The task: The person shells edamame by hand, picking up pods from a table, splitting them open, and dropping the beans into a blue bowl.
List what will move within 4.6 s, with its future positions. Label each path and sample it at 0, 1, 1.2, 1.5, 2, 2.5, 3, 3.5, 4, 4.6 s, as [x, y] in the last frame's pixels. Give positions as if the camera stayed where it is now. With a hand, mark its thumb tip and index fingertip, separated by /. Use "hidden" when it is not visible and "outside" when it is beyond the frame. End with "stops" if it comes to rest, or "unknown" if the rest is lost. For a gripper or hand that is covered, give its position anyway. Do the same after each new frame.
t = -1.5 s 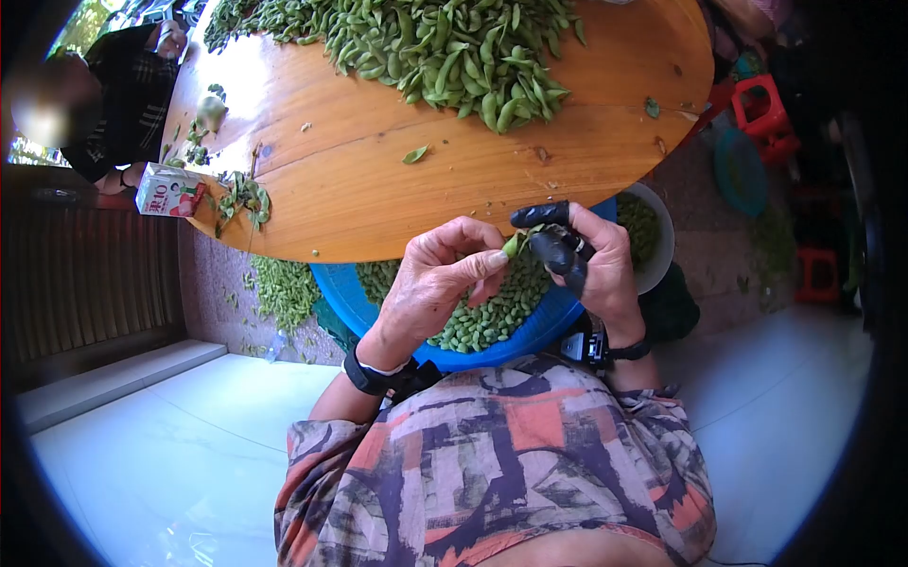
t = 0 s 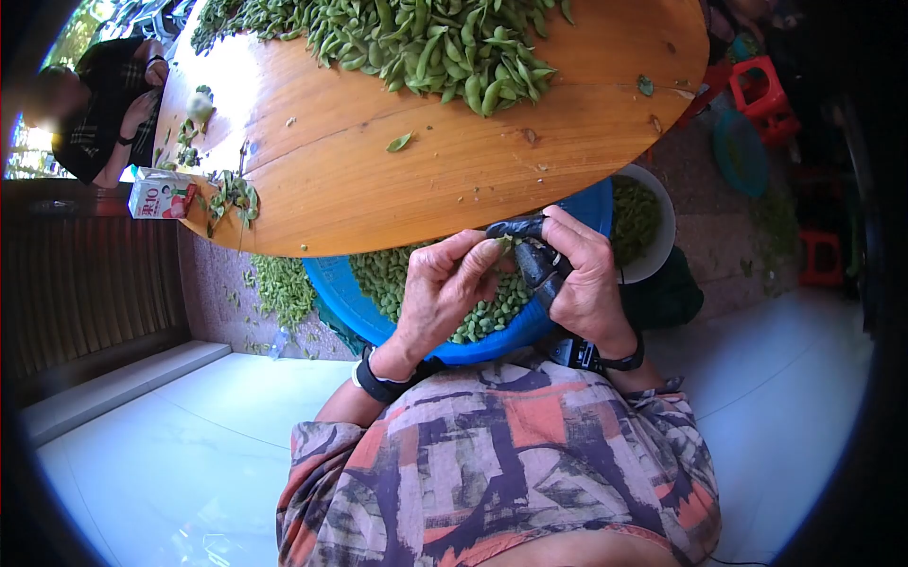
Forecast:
green edamame pod: [505, 244] [491, 244] [485, 249] [477, 261] [657, 224] hidden hidden hidden hidden hidden
green edamame pod: hidden hidden hidden hidden hidden hidden [483, 190] [483, 218] [491, 219] [491, 235]
left hand: [500, 246]/[503, 263] [478, 247]/[494, 245] [478, 254]/[490, 256] [470, 264]/[482, 256] [494, 300]/[513, 292] [472, 102]/[474, 77] [474, 206]/[473, 209] [494, 236]/[475, 232] [489, 220]/[492, 242] [489, 244]/[507, 226]
right hand: [532, 257]/[525, 238] [522, 262]/[510, 229] [533, 269]/[510, 239] [515, 270]/[497, 242] [681, 224]/[682, 204] [685, 221]/[681, 194] [516, 208]/[486, 201] [509, 227]/[492, 218] [523, 240]/[517, 222] [525, 255]/[520, 233]

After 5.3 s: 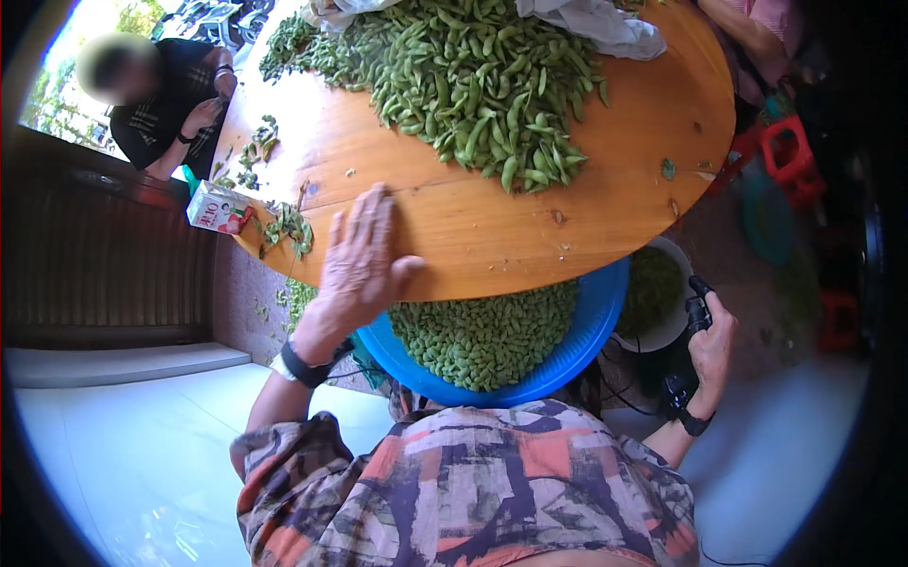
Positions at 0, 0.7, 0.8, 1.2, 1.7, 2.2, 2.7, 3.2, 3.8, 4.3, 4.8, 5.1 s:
green edamame pod: hidden hidden hidden [483, 245] [478, 256] [503, 269] [507, 276] [502, 261] [510, 269] [517, 278] hidden hidden
green edamame pod: hidden hidden hidden [475, 206] [475, 206] [475, 206] [475, 206] [475, 206] [475, 206] [475, 206] [475, 198] [508, 244]
left hand: [416, 260]/[383, 196] [454, 151]/[450, 139] [440, 159]/[440, 145] [468, 259]/[472, 253] [474, 268]/[462, 276] [491, 286]/[490, 285] [496, 285]/[505, 270] [502, 272]/[527, 244] [522, 296]/[524, 277] [505, 290]/[527, 275] [467, 203]/[461, 191] [503, 245]/[499, 239]
right hand: [703, 322]/[699, 293] [672, 292]/[672, 272] [656, 278]/[655, 256] [522, 275]/[501, 243] [498, 280]/[476, 256] [524, 284]/[506, 280] [539, 307]/[527, 285] [507, 308]/[517, 274] [523, 310]/[530, 277] [543, 292]/[533, 289] [691, 307]/[686, 276] [594, 288]/[577, 247]

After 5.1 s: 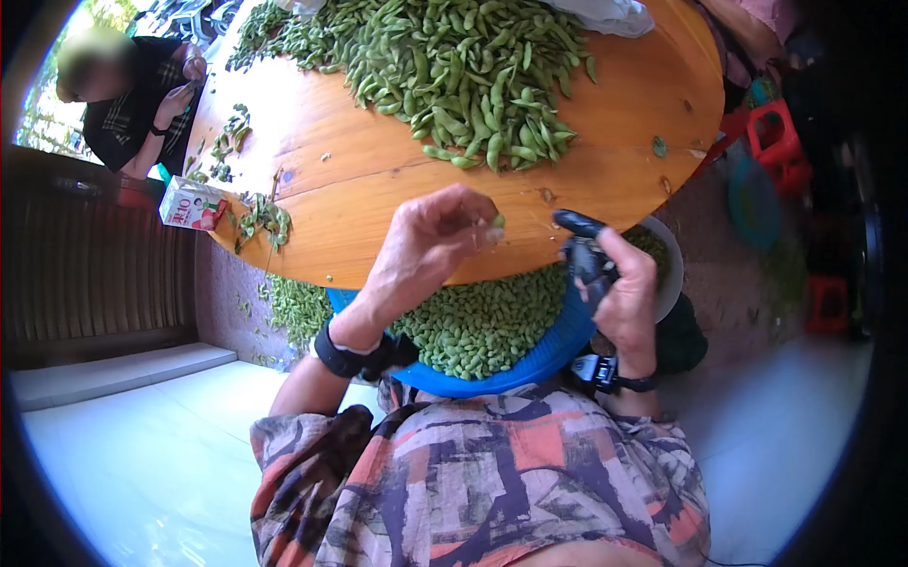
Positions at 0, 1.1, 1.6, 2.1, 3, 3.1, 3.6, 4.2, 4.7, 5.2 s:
green edamame pod: [464, 162] [464, 162] [469, 179] [474, 197] [502, 263] [504, 261] [509, 275] hidden hidden hidden
green edamame pod: [438, 153] [438, 153] [438, 153] [438, 153] [438, 153] [438, 153] [438, 153] [438, 153] [442, 157] [488, 218]
left hand: [491, 225]/[487, 219] [464, 329]/[458, 324] [463, 188]/[478, 175] [465, 204]/[455, 192] [494, 276]/[472, 252] [499, 277]/[475, 249] [497, 279]/[492, 254] [464, 315]/[469, 308] [414, 160]/[434, 146] [476, 230]/[475, 225]
right hand: [588, 267]/[569, 225] [556, 313]/[529, 281] [684, 265]/[663, 235] [621, 266]/[609, 235] [529, 268]/[507, 269] [529, 280]/[515, 278] [528, 304]/[516, 287] [575, 298]/[561, 265] [686, 253]/[692, 239] [587, 260]/[548, 240]

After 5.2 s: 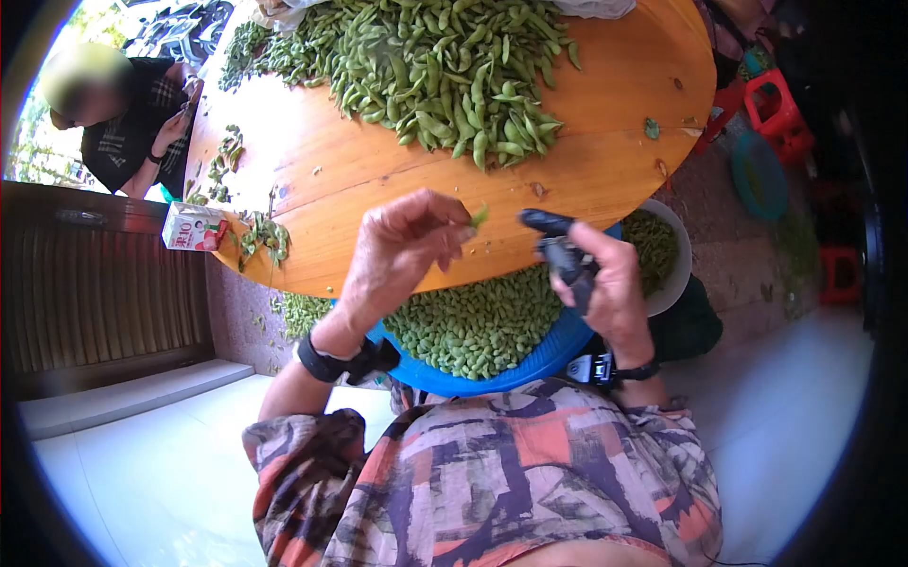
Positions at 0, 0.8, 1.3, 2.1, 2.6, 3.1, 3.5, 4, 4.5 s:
green edamame pod: [478, 218] [493, 261] [504, 286] [514, 275] [519, 269] [509, 271] [603, 262] hidden hidden
left hand: [464, 232]/[463, 227] [482, 271]/[458, 242] [485, 290]/[488, 256] [465, 319]/[470, 301] [521, 283]/[509, 265] [512, 283]/[500, 264] [533, 248]/[528, 225] [464, 157]/[461, 144] [476, 245]/[478, 244]
right hand: [576, 254]/[539, 236] [517, 289]/[497, 279] [524, 302]/[507, 274] [639, 291]/[620, 249] [547, 294]/[535, 248] [574, 296]/[555, 253] [660, 271]/[617, 217] [689, 251]/[687, 243] [518, 261]/[486, 227]

